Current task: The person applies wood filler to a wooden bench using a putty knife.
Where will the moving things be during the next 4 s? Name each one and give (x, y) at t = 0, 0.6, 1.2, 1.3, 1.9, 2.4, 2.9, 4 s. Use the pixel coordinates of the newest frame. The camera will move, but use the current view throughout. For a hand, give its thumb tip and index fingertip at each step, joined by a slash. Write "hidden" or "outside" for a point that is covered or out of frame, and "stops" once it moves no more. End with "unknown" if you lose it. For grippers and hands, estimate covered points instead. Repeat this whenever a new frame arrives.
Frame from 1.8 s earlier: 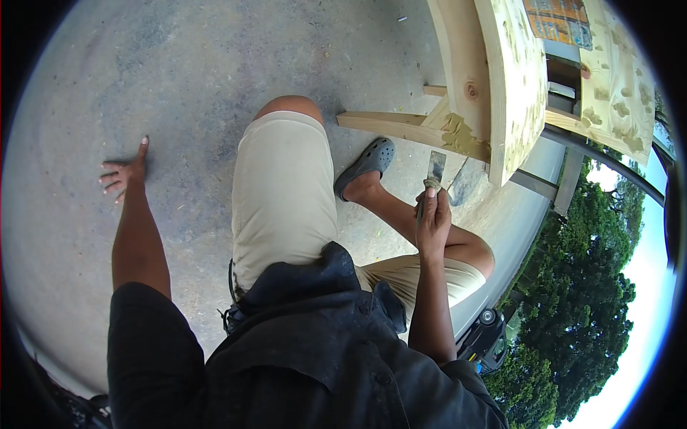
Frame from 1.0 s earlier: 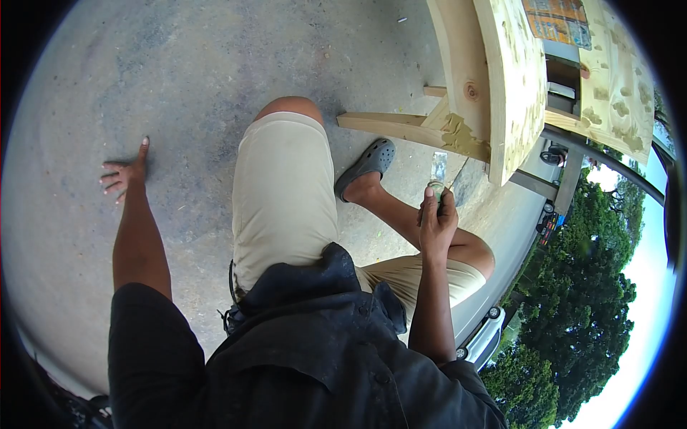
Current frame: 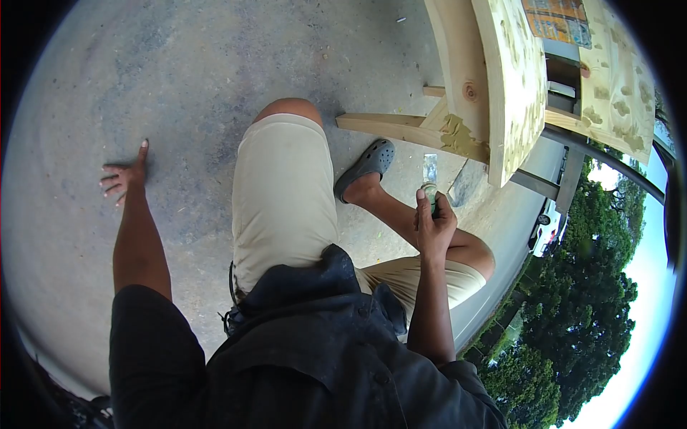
putty knife with dark green handle: (428, 190) (435, 188) (443, 180) (431, 190) (462, 182) (451, 181) (445, 191) (438, 171)
right hand: (420, 193)/(420, 202) (430, 190)/(431, 198) (438, 182)/(439, 192) (426, 189)/(429, 197) (455, 186)/(462, 192) (449, 181)/(449, 195) (441, 192)/(441, 206) (434, 172)/(435, 186)

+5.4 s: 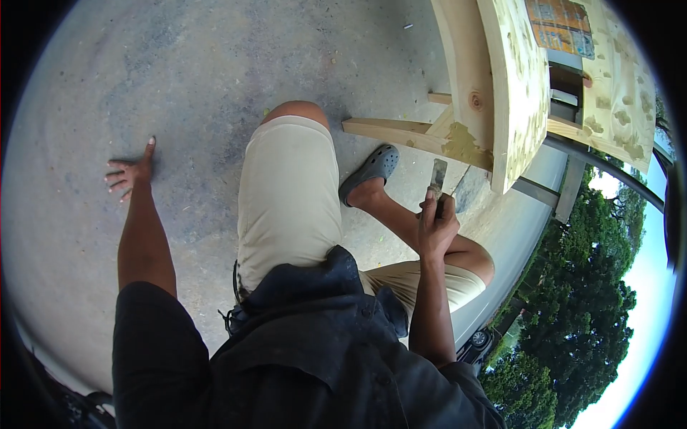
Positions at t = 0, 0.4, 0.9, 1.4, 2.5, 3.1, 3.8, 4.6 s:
putty knife with dark green handle: (434, 191) (465, 202) (472, 203) (464, 203) (477, 195) (461, 205) (477, 198) (458, 183)
right hand: (430, 193)/(432, 200) (462, 204)/(458, 210) (468, 203)/(466, 208) (462, 204)/(463, 208) (471, 197)/(477, 201) (459, 209)/(463, 207) (470, 200)/(479, 203) (458, 184)/(456, 178)

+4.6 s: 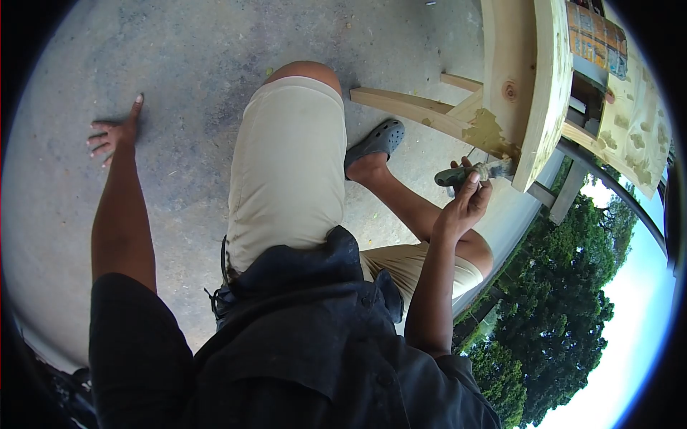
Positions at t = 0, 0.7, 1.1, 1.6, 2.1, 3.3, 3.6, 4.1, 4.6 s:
putty knife with dark green handle: (476, 173) (473, 161) (478, 168) (437, 187) (440, 207) (453, 195) (471, 181) (446, 140) (482, 138)
right hand: (476, 174)/(473, 166) (477, 164)/(473, 158) (479, 169)/(475, 166) (436, 191)/(435, 190) (439, 216)/(438, 209) (458, 207)/(441, 193) (480, 193)/(458, 176) (443, 146)/(444, 137) (477, 154)/(487, 149)

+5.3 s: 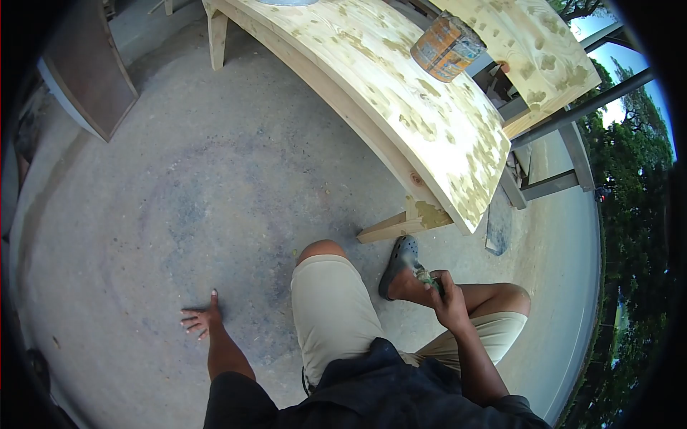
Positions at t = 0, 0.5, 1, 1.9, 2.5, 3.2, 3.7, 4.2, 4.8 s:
putty knife with dark green handle: (425, 278) (432, 286) (433, 286) (429, 293) (454, 291) (474, 162) (476, 272) (488, 257) (490, 88)
left hand: (215, 294)/(180, 311) (214, 295)/(181, 310) (254, 246)/(250, 246) (279, 267)/(293, 271) (329, 259)/(315, 256) (269, 285)/(253, 267) (260, 286)/(253, 269) (271, 236)/(255, 240) (289, 148)/(243, 149)
right hand: (431, 285)/(436, 275) (434, 294)/(430, 278) (441, 298)/(432, 278) (436, 302)/(427, 285) (461, 304)/(450, 287) (488, 169)/(469, 159) (481, 281)/(467, 267) (497, 262)/(481, 257) (495, 93)/(487, 89)

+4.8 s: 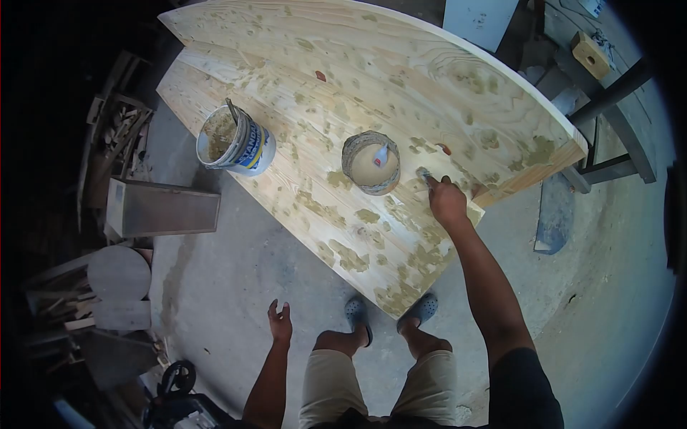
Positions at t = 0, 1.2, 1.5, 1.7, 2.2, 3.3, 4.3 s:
putty knife with dark green handle: (432, 182) (212, 138) (211, 138) (211, 138) (210, 137) (255, 256) (265, 299)
left hand: (287, 303)/(276, 298) (179, 139)/(204, 138) (180, 139)/(205, 137) (182, 140)/(206, 138) (183, 134)/(204, 136) (197, 129)/(208, 137) (204, 127)/(214, 132)
right hand: (434, 190)/(432, 181) (213, 138)/(220, 142) (222, 148)/(228, 153) (221, 150)/(227, 153) (208, 137)/(217, 137) (251, 257)/(258, 253) (260, 301)/(266, 296)

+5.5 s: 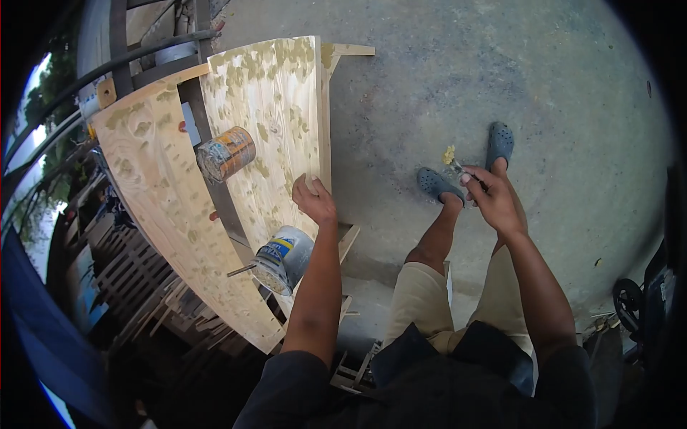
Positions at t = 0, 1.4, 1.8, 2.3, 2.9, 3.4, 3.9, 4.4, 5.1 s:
putty knife with dark green handle: (464, 173) (337, 151) (353, 151) (343, 152) (348, 157) (352, 162) (348, 220) (340, 215) (351, 205)
left hand: (314, 177)/(304, 174) (304, 170)/(291, 163) stops
right hand: (466, 179)/(463, 170) (348, 151)/(344, 145) (355, 156)/(349, 147) (347, 161)/(341, 152) (353, 164)/(345, 155) (355, 161)/(344, 153) (352, 224)/(344, 216) (350, 218)/(337, 216) (359, 210)/(349, 203)

